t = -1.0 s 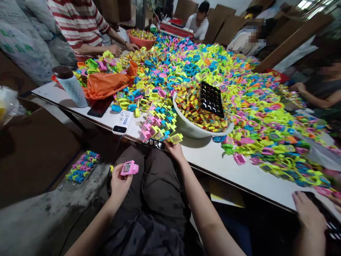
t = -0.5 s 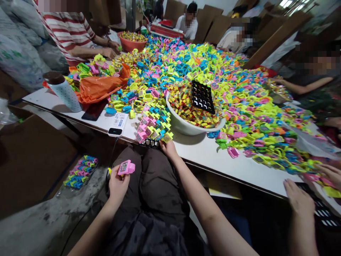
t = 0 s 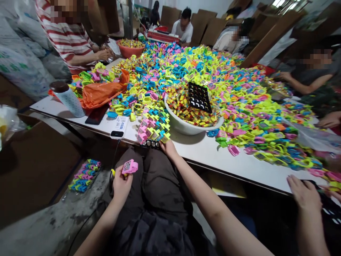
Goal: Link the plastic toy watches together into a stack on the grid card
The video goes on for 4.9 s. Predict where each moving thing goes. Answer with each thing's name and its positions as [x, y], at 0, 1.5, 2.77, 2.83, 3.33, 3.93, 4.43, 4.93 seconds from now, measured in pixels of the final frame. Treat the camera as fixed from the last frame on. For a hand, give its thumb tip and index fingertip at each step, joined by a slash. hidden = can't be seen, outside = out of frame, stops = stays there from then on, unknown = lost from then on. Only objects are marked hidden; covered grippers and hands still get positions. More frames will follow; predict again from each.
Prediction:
right hand: [160, 141]/[158, 139] [164, 134]/[163, 134] [158, 140]/[160, 138] [158, 140]/[161, 138] [157, 142]/[162, 142] stops

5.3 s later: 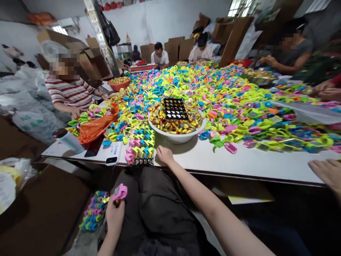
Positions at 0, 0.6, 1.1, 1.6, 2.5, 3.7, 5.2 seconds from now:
pink toy watch: [120, 193] [130, 193] [135, 193] [134, 193] [166, 163] [160, 156] [153, 158]
left hand: [123, 198]/[121, 194] [127, 199]/[127, 194] [129, 198]/[131, 194] [127, 201]/[127, 193] [139, 178]/[138, 169] [145, 165]/[147, 170] unknown
right hand: [156, 151]/[157, 152] [152, 152]/[150, 152] [153, 152]/[153, 155] [155, 150]/[154, 151] [153, 173]/[154, 171] [149, 163]/[150, 160] [148, 162]/[147, 158]

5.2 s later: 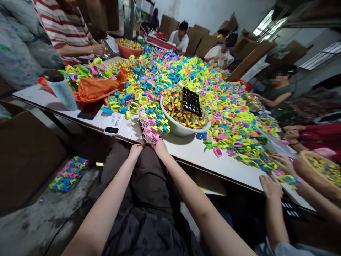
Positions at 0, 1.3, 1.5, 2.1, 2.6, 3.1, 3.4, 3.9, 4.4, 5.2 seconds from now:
pink toy watch: [155, 140] [148, 141] [149, 141] [148, 141] [149, 141] stops
yellow-green toy watch: hidden hidden hidden hidden hidden hidden hidden hidden [130, 123] [161, 161]
right hand: [150, 142]/[149, 138] [144, 144]/[143, 143] [144, 144]/[143, 142] [144, 143]/[145, 142] [146, 144]/[144, 141] [148, 144]/[144, 141] [148, 144]/[144, 141] [147, 146]/[147, 142] [159, 168]/[158, 157] [155, 160]/[152, 156]

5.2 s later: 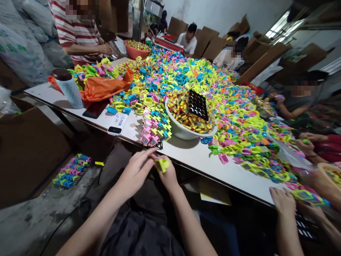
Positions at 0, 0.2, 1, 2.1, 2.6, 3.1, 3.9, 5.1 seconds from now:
yellow-green toy watch: [163, 164] [173, 153] [160, 144] hidden [158, 140] hidden hidden hidden
left hand: [151, 158]/[156, 148] [138, 142]/[138, 139] [144, 146]/[146, 144] [146, 145]/[145, 143] [146, 144]/[146, 143] [146, 145]/[148, 142] [146, 145]/[147, 143] [151, 141]/[150, 133]
right hand: [157, 163]/[154, 159] [162, 151]/[162, 149] [155, 147]/[151, 142] unknown

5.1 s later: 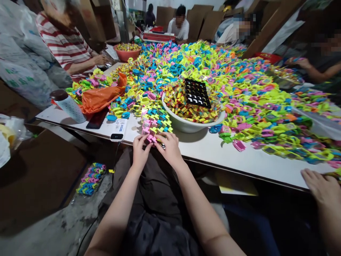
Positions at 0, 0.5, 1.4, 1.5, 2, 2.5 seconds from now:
yellow-green toy watch: hidden hidden hidden hidden [132, 123] [134, 164]
left hand: [152, 143]/[149, 135] [147, 141]/[144, 131] [140, 114]/[140, 113] [141, 114]/[141, 114] [130, 123]/[127, 125] [130, 159]/[133, 158]
right hand: [156, 143]/[155, 136] [171, 146]/[171, 137] [180, 142]/[178, 140] [180, 142]/[178, 140] [179, 142]/[177, 141] [168, 165]/[164, 156]

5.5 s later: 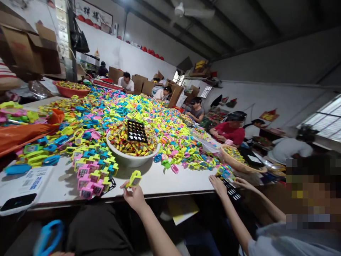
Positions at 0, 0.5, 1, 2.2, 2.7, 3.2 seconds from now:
yellow-green toy watch: [135, 178] [130, 180] [125, 182] [109, 189] [104, 189] [103, 188]
blue toy watch: hidden hidden hidden [53, 201] [49, 206] hidden

